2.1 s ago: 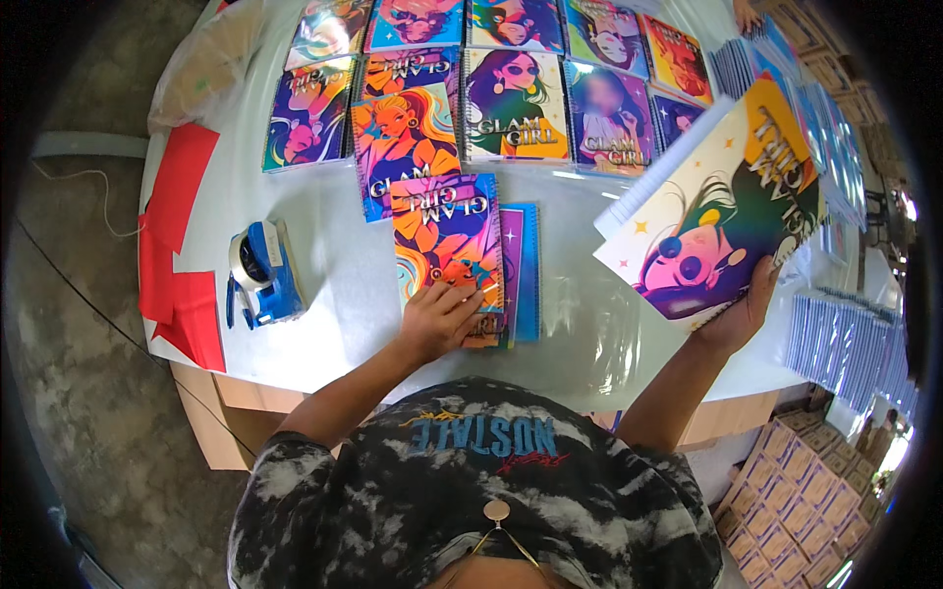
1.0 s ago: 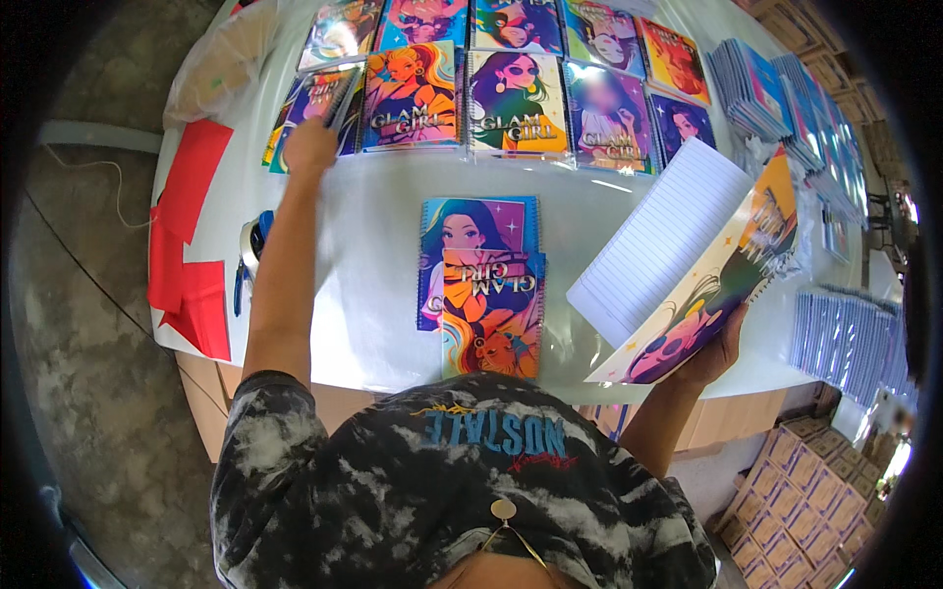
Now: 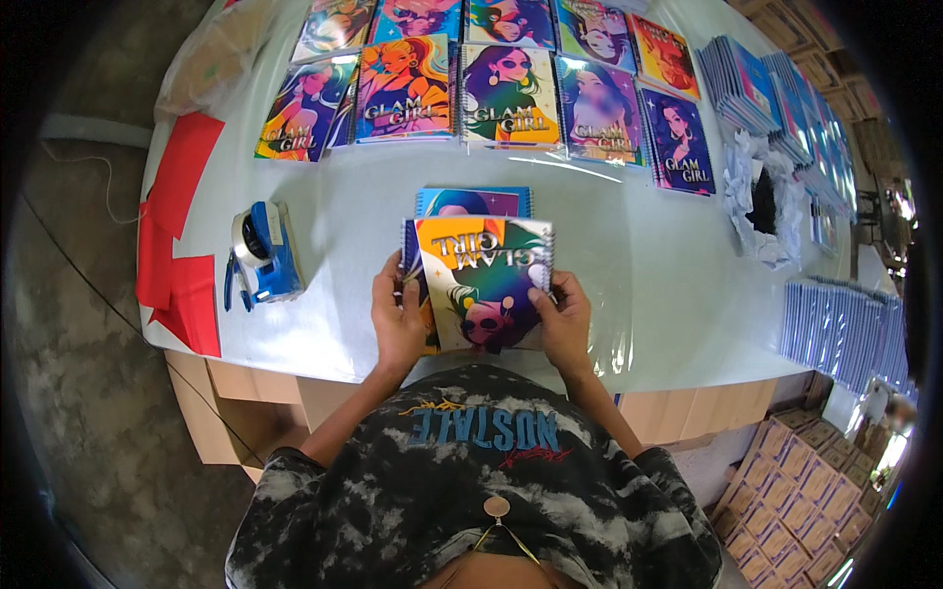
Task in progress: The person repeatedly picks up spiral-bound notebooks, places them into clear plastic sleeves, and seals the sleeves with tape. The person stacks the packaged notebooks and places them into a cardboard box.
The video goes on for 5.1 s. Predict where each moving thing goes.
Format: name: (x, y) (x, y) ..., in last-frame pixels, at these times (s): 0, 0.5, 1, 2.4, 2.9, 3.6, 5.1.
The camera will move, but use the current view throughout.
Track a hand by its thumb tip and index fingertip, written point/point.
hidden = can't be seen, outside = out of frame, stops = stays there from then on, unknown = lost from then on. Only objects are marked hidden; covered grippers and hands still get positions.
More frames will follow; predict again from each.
amber Glam Girl notebook: (336, 27) (336, 27) (337, 18) hidden (350, 21) (472, 157) hidden
pink and blue Glam Girl notebook: (417, 16) (417, 16) (417, 16) hidden (403, 9) (505, 238) hidden
dark blue Glam Girl notebook: (510, 21) (510, 21) (494, 13) (516, 25) outside (725, 234) hidden
green Glam Girl notebook: (595, 32) (595, 32) (595, 32) (563, 27) outside (783, 273) hidden
left hand: (412, 285)/(398, 256) (373, 96)/(350, 69) (372, 12)/outside unknown
right hand: (531, 292)/(537, 278) (535, 185)/(554, 154) (512, 26)/(543, 20) (580, 42)/(604, 40) (651, 22)/(668, 26) (762, 335)/(760, 304) (690, 97)/(704, 109)

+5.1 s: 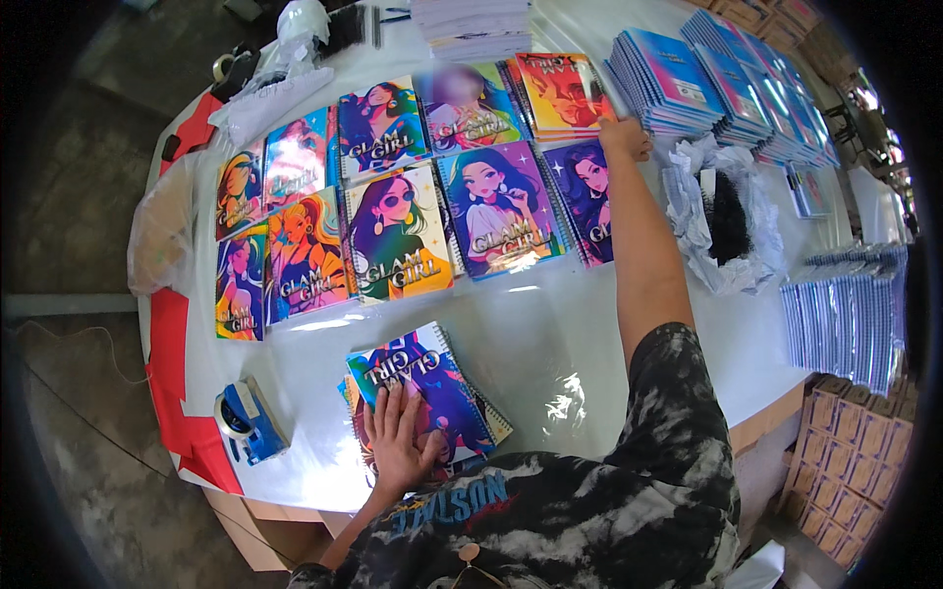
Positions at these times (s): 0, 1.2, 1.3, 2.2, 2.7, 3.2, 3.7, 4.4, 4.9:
stack of spiral notebooks with blue-pink back cover: (418, 412) (412, 445) (417, 453) (453, 420) (414, 401) (410, 402) (406, 419) stops
clear plastic wrapping sheet: (457, 383) (457, 383) (457, 383) (457, 383) (457, 383) (457, 383) (439, 400) (442, 412) (422, 411)
right hand: (608, 122)/(629, 127) (443, 512)/(464, 430) (444, 512)/(467, 432) (466, 440)/(471, 406) (441, 410)/(463, 414) (456, 397)/(486, 398) (532, 379)/(545, 368) (501, 425)/(520, 422) (438, 428)/(438, 431)

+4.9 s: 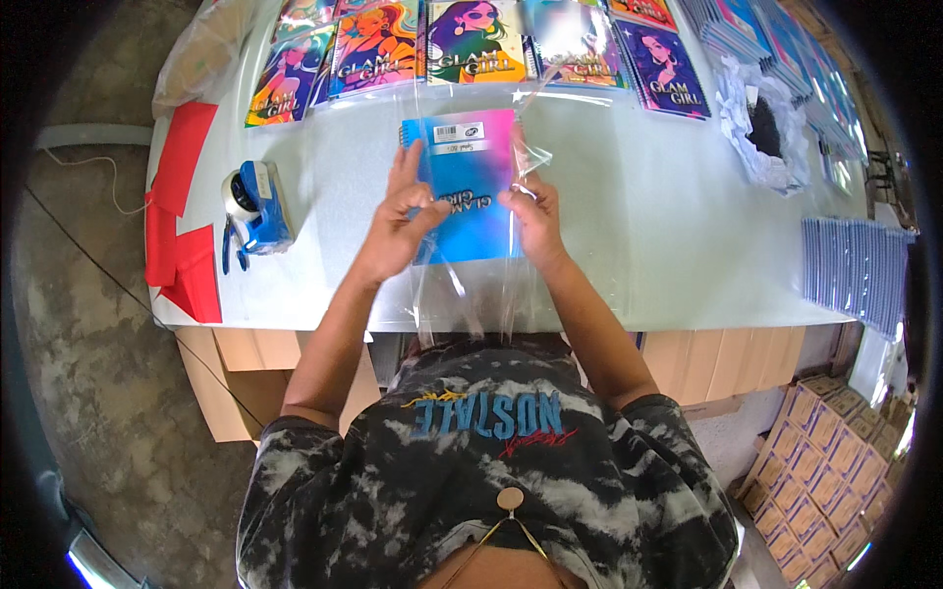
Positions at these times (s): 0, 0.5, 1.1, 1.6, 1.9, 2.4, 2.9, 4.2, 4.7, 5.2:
stack of spiral notebooks with blue-pink back cover: (463, 184) (463, 184) (463, 184) (463, 184) (463, 184) (463, 184) (463, 184) (463, 184) (447, 167) (450, 176)
clear plastic wrapping sheet: (469, 206) (471, 201) (462, 201) (455, 215) (448, 221) (446, 217) (456, 223) (417, 210) (431, 183) (443, 212)
left hand: (444, 209)/(432, 217) (463, 159)/(422, 115) (431, 196)/(409, 158) (495, 313)/(487, 262) (258, 234)/(255, 226) (268, 271)/(279, 266) (437, 193)/(402, 205) (345, 183)/(321, 146) (414, 207)/(404, 179) (395, 156)/(338, 88)
right hand: (501, 197)/(500, 202) (445, 214)/(451, 210) (441, 216)/(449, 215) (455, 219)/(472, 228) (468, 232)/(466, 230) (471, 222)/(454, 131) (460, 230)/(444, 126) (517, 165)/(536, 106) (496, 137)/(518, 104) (451, 210)/(428, 175)

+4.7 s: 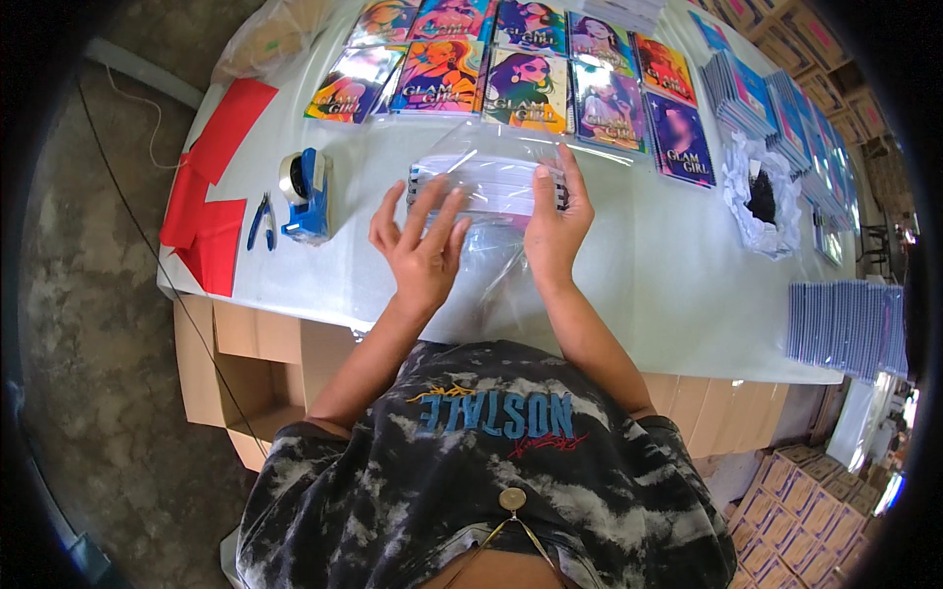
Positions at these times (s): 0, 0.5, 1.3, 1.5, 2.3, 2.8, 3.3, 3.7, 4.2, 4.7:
clear plastic wrapping sheet: (486, 191) (495, 207) (477, 214) (480, 211) (487, 199) (479, 198) (488, 208) (510, 193) (510, 193) (487, 188)
left hand: (458, 215)/(457, 189) (473, 159)/(428, 98) (290, 204)/(268, 197) (295, 202)/(303, 218) (482, 216)/(483, 250) (523, 277)/(532, 281) (431, 180)/(420, 167) (242, 96)/(312, 40) (307, 159)/(330, 126) (445, 207)/(443, 182)
right hand: (536, 170)/(557, 148) (489, 224)/(478, 189) (492, 216)/(488, 219) (500, 213)/(498, 218) (502, 223)/(493, 208) (437, 208)/(453, 129) (495, 216)/(515, 181) (645, 72)/(657, 73) (685, 177)/(706, 166) (479, 170)/(492, 120)

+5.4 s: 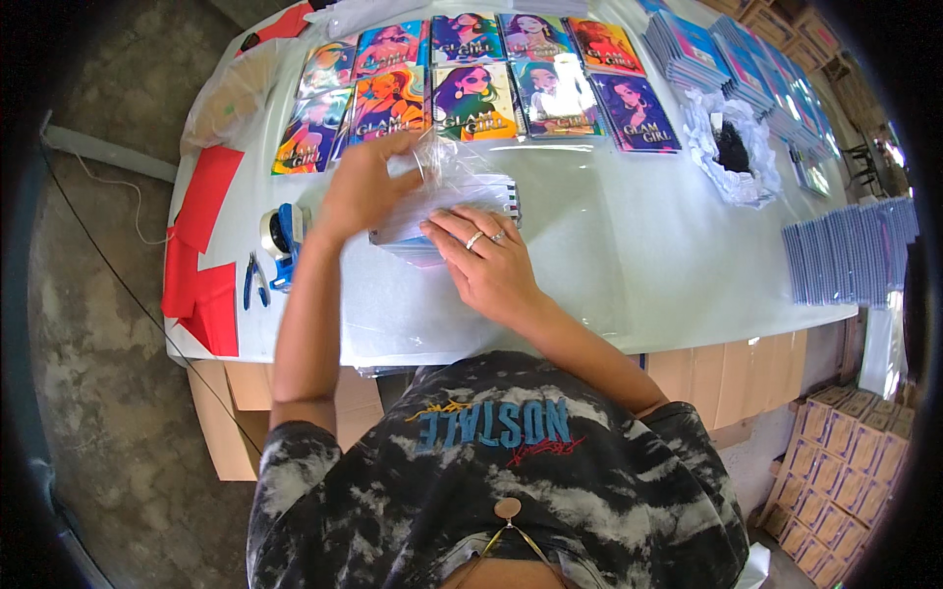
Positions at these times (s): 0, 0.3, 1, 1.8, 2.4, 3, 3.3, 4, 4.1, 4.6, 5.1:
stack of spiral notebooks with blue-pink back cover: (445, 218) (442, 215) (442, 216) (448, 217) (433, 227) (667, 333) (878, 303) (896, 252) stops
clear plastic wrapping sheet: (445, 199) (442, 197) (450, 214) (457, 214) (443, 224) (656, 329) (855, 277) (886, 236) (886, 236) hidden hidden
clear plastic wrapping sheet: hidden hidden hidden hidden hidden hidden hidden hidden hidden (533, 252) (466, 257)
left hand: (402, 154)/(408, 118) (404, 134)/(407, 108) (277, 269)/(263, 268) (346, 240)/(374, 252) (433, 276)/(415, 276) (572, 335)/(597, 276) (852, 262)/(886, 247) (805, 231)/(829, 211) (733, 218)/(753, 191) (407, 261)/(371, 241) (415, 269)/(383, 243)
right hand: (446, 256)/(430, 230) (452, 250)/(430, 227) (466, 236)/(468, 252) (474, 234)/(477, 254) (447, 250)/(427, 197) (681, 383)/(726, 314) (867, 340)/(897, 337) (852, 310)/(873, 314) (816, 307)/(837, 310) (580, 291)/(598, 252) (574, 299)/(598, 264)

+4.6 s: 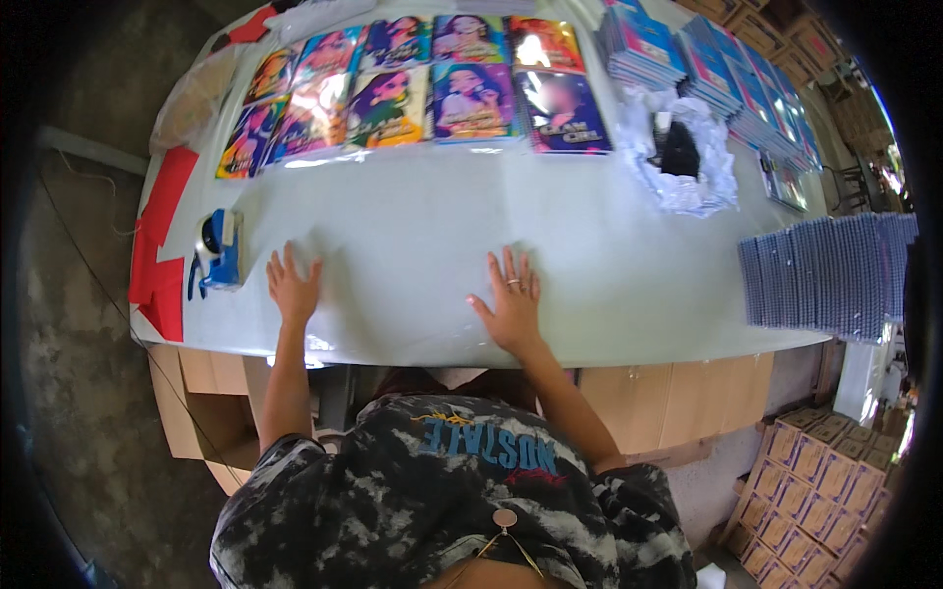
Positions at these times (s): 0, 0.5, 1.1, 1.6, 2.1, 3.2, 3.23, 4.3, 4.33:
clear plastic wrapping sheet: (413, 258) (346, 263) (339, 214) stops
orange Glam Girl notebook: (314, 118) (314, 118) (320, 114) (238, 82) (347, 242) hidden hidden hidden hidden
navy Glam Girl notebook with blue-pink back: (563, 112) (563, 112) (576, 114) (460, 90) (409, 237) stops
purple and rainbow Glam Girl notebook: (250, 140) (250, 140) (250, 140) (250, 140) (250, 140) (341, 254) (339, 254) (338, 224) (338, 224)
cream and yellow Glam Girl notebook: (387, 107) (387, 107) (387, 107) (387, 107) (387, 107) (390, 107) (392, 108) (358, 259) (358, 259)
left hand: (319, 263)/(289, 244) (325, 270)/(299, 245) (321, 120)/(284, 124) (220, 110)/(228, 109) (293, 167)/(271, 152) (309, 260)/(290, 246) (310, 258)/(291, 242) (286, 71)/(265, 72) (285, 72)/(262, 74)
right hand: (477, 298)/(499, 257) (475, 305)/(503, 270) (549, 137)/(575, 113) (488, 128)/(492, 126) (460, 124)/(487, 103) (366, 121)/(388, 104) (360, 119)/(387, 98) (375, 53)/(399, 40) (377, 52)/(405, 38)

